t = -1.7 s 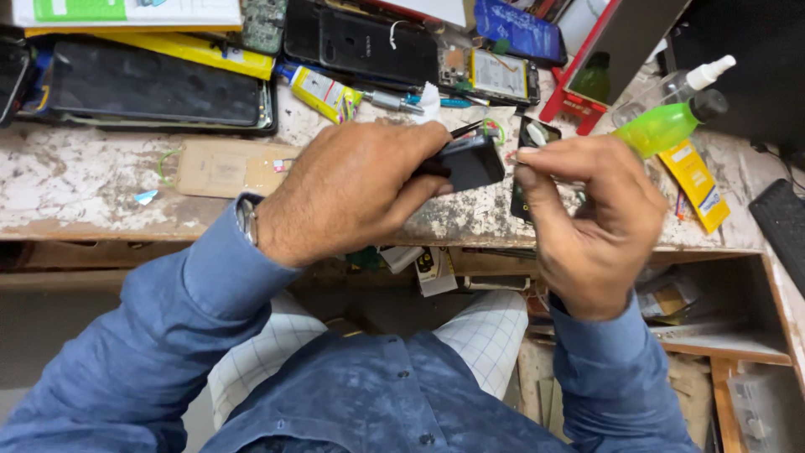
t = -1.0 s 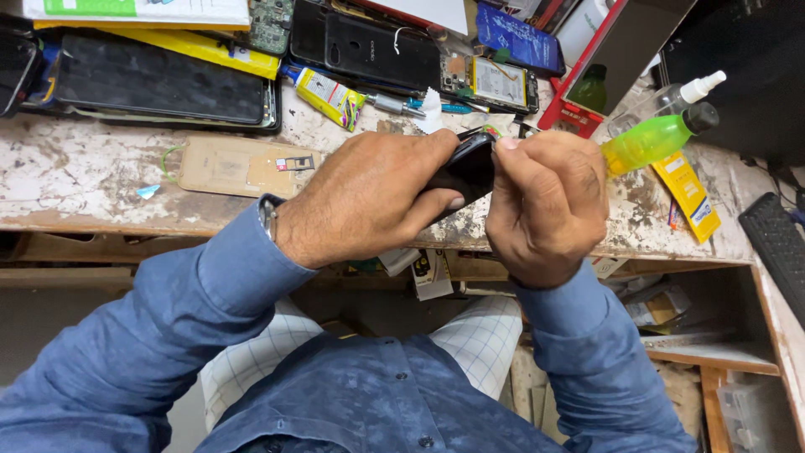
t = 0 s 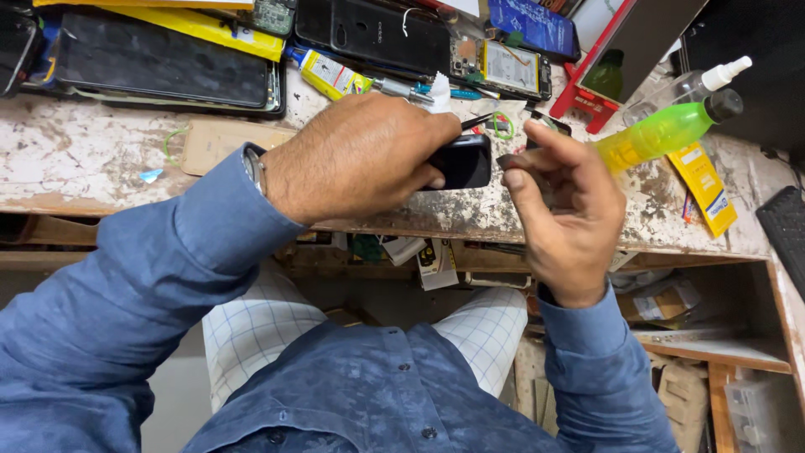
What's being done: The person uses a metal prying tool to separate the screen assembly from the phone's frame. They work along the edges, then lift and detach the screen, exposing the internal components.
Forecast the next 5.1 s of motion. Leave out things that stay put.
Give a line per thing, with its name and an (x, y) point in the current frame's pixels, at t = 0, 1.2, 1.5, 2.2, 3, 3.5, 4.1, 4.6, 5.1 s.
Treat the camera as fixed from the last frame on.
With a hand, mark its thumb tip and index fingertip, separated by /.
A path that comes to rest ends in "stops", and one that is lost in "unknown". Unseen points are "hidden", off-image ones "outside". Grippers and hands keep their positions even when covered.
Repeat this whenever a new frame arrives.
black smartphone: (458, 162) (456, 184) (457, 183) (453, 186) (445, 171) (433, 131) (429, 198) (421, 202) (409, 197)
thin metal prying tool: (518, 162) (495, 174) (494, 176) (486, 180) hidden hidden hidden hidden hidden
left hand: (438, 181)/(436, 143) (428, 188)/(427, 165) (428, 190)/(428, 165) (424, 187)/(427, 166) (428, 187)/(434, 142) (430, 76)/(428, 9) (442, 133)/(455, 104) (433, 138)/(450, 109) (417, 134)/(454, 123)
right hand: (512, 170)/(529, 140) (502, 180)/(505, 174) (502, 183)/(500, 173) (499, 187)/(491, 172) (512, 147)/(512, 149) (478, 153)/(494, 144) (498, 25)/(468, 80) (464, 37)/(456, 100) (463, 36)/(452, 96)

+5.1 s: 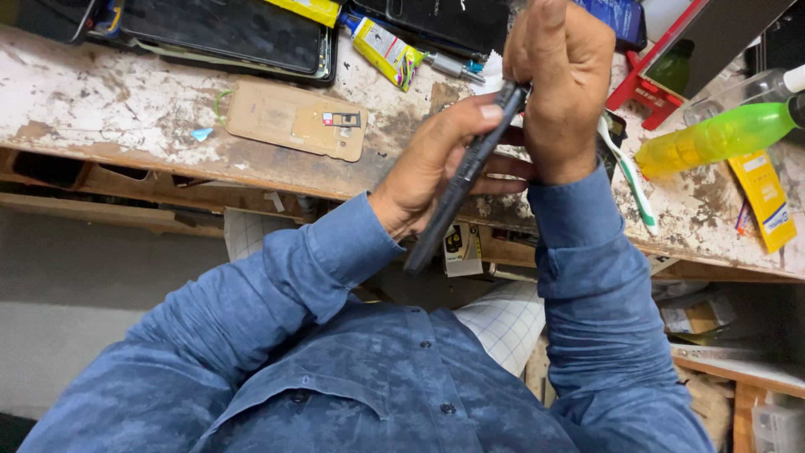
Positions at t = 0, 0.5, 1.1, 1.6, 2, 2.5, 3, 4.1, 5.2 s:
black smartphone: (465, 176) (447, 171) (449, 143) (439, 151) (439, 156) (440, 160) (438, 164) (477, 152) (423, 67)
black phone back cover: hidden (452, 177) (451, 145) (442, 152) (442, 157) (442, 163) (440, 169) hidden hidden
left hand: (484, 111)/(519, 105) (467, 96)/(503, 131) (444, 58)/(500, 73) (449, 73)/(480, 87) (451, 77)/(478, 83) (458, 83)/(474, 94) (470, 87)/(497, 118) (511, 121)/(501, 125) (460, 67)/(380, 5)
right hand: (554, 9)/(525, 75) (516, 55)/(519, 80) (561, 29)/(523, 68) (507, 38)/(529, 67) (505, 47)/(528, 76) (531, 46)/(533, 79) (537, 78)/(537, 87) (418, 261)/(472, 231) (528, 160)/(545, 130)

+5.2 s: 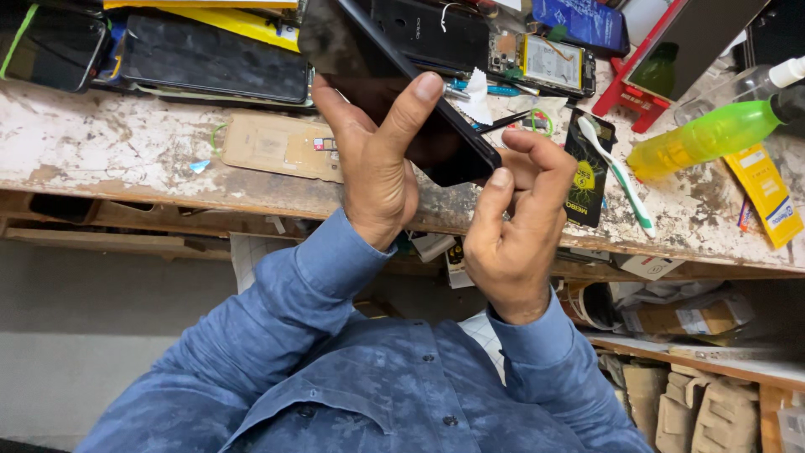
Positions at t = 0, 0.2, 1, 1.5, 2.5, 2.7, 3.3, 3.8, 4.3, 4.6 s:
black smartphone: (396, 91) (395, 91) (402, 123) (411, 132) (399, 111) (409, 108) (409, 105) (426, 103) stops
left hand: (430, 89)/(355, 35) (430, 89)/(353, 35) (331, 61)/(347, 24) (363, 58)/(403, 46) (325, 43)/(376, 30) (366, 52)/(347, 38) (451, 140)/(398, 53) (459, 163)/(427, 89) (457, 159)/(419, 82) (456, 156)/(407, 77)
right hand: (503, 171)/(516, 142) (504, 177)/(520, 148) (469, 186)/(474, 136) (471, 171)/(477, 121) (480, 192)/(475, 152) (483, 183)/(482, 137) (483, 193)/(480, 151) (487, 188)/(499, 143) (487, 187)/(500, 154) (484, 183)/(501, 142)

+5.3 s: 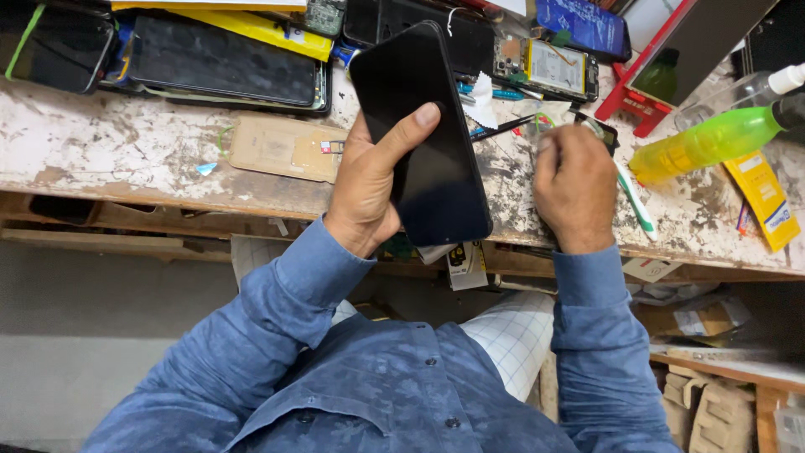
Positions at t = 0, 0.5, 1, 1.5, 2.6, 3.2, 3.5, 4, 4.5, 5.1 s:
black smartphone: (421, 136) (436, 147) (438, 147) (426, 152) (407, 131) (416, 123) (421, 119) (427, 115) (457, 114) (465, 121)
thin metal prying tool: hidden (551, 179) (536, 185) (508, 178) (510, 137) (502, 165) (502, 165) hidden hidden hidden
left hand: (428, 117)/(422, 82) (455, 148)/(444, 114) (462, 153)/(454, 122) (441, 150)/(434, 121) (372, 88)/(374, 72) (383, 82)/(378, 64) (466, 163)/(411, 90) (467, 170)/(409, 78) (498, 181)/(412, 75) (487, 189)/(407, 82)
right hand: (546, 135)/(550, 143) (522, 152)/(530, 151) (511, 160)/(521, 153) (490, 159)/(498, 152) (516, 142)/(516, 135) (492, 201)/(487, 163) (492, 207)/(494, 164) (507, 184)/(514, 129) (509, 119)/(525, 39) (532, 99)/(543, 47)

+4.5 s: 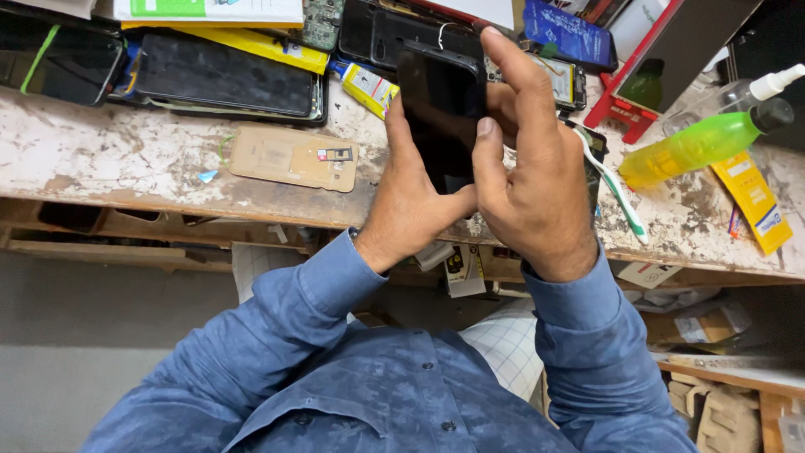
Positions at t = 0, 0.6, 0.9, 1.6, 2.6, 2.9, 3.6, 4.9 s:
black smartphone: (444, 120) (452, 126) (454, 122) (431, 117) (416, 153) (416, 151) (426, 155) (396, 138)
thin metal prying tool: hidden hidden hidden hidden (503, 166) (527, 133) (508, 167) (509, 166)
left hand: (487, 183)/(401, 84) (477, 192)/(397, 90) (463, 183)/(403, 81) (470, 169)/(420, 78) (411, 116)/(414, 100) (416, 118)/(417, 94) (438, 143)/(434, 112) (355, 94)/(377, 79)
right hand: (492, 122)/(501, 47) (514, 103)/(521, 54) (525, 107)/(530, 53) (488, 138)/(500, 94) (490, 167)/(505, 158) (512, 135)/(518, 125) (483, 141)/(491, 135) (493, 158)/(501, 152)

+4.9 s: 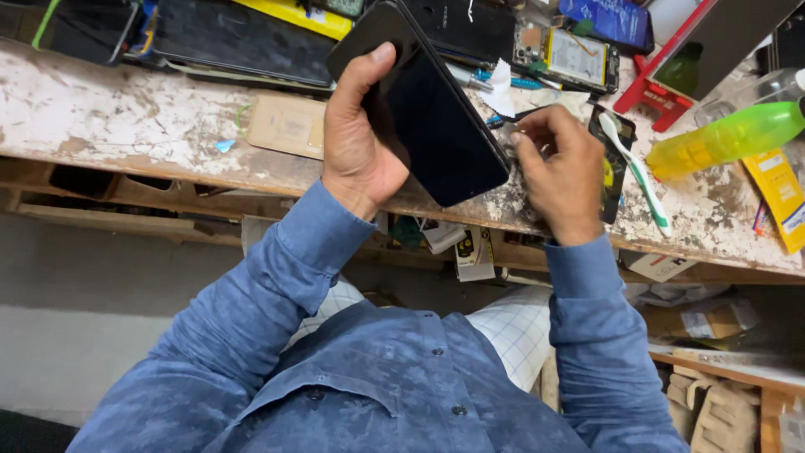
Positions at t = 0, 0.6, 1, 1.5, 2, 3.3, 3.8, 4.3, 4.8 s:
black smartphone: (421, 107) (422, 93) (423, 100) (418, 97) (407, 99) (405, 98) (405, 119) (424, 143) (415, 131)
black phone back cover: hidden hidden hidden hidden hidden (370, 133) (364, 150) (408, 176) (407, 166)
thin metal prying tool: (535, 145) (542, 156) (549, 168) stops
left hand: (381, 55)/(405, 40) (376, 39)/(435, 13) (305, 42)/(431, 24) (305, 51)/(398, 7) (286, 44)/outside (347, 104)/(327, 37) (354, 162)/(326, 67) (387, 176)/(400, 111) (406, 148)/(401, 122)
right hand: (518, 135)/(527, 130) (502, 154)/(510, 98) (430, 183)/(476, 88) (429, 184)/(464, 98) (432, 184)/(457, 104) (436, 164)/(447, 91) (439, 173)/(449, 102) (439, 181)/(438, 116) (510, 123)/(520, 120)

